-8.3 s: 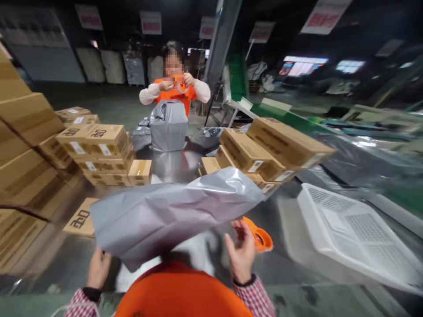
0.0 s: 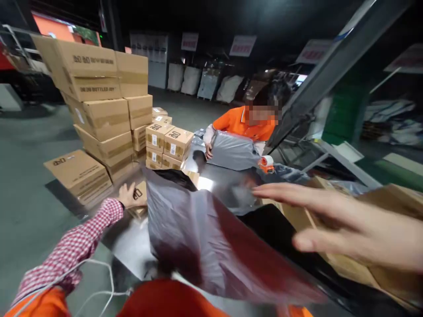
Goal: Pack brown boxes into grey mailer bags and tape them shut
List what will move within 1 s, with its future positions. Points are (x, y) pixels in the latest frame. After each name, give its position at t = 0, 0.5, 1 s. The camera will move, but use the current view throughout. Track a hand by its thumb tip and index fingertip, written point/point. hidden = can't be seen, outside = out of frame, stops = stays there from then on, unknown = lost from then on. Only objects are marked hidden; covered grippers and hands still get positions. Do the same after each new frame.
grey plastic mailer bag: (211, 242) (202, 254) (205, 246)
right hand: (280, 228)/(256, 190) (235, 293)/(216, 307) (218, 203)/(220, 172)

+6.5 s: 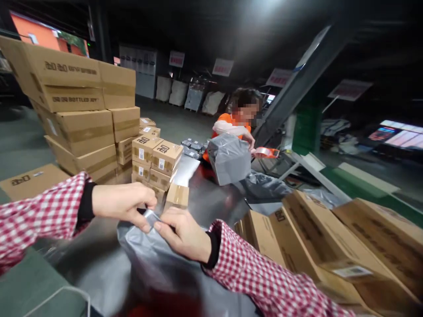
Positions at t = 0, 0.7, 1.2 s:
grey plastic mailer bag: (182, 273) (185, 271) (188, 266)
left hand: (155, 228)/(145, 218) (136, 209)/(134, 206) (128, 210)/(123, 213)
right hand: (154, 222)/(170, 234) (165, 214)/(161, 215) (164, 218)/(155, 216)

